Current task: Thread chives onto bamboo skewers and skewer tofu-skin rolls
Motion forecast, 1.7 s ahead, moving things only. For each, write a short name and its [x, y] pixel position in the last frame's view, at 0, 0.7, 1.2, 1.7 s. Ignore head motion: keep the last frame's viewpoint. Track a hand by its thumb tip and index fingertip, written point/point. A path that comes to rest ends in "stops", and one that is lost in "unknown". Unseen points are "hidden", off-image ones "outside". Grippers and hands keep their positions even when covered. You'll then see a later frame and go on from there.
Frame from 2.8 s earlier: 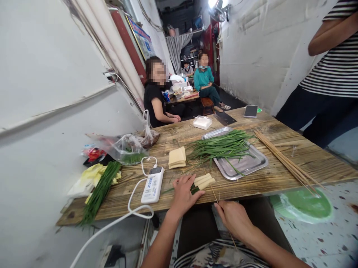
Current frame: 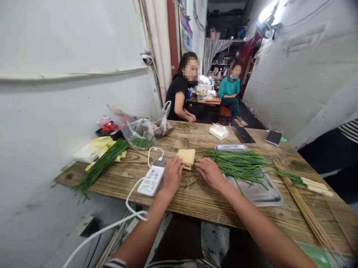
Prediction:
single pale tofu-skin sheet: [186, 156] [185, 154] [185, 153] [201, 182]
left hand: [183, 165]/[184, 160] [182, 161]/[184, 160] [183, 157]/[187, 157] [194, 190]/[200, 185]
right hand: [197, 169]/[194, 168] [192, 158]/[189, 160] [196, 154]/[194, 156] [213, 191]/[207, 190]

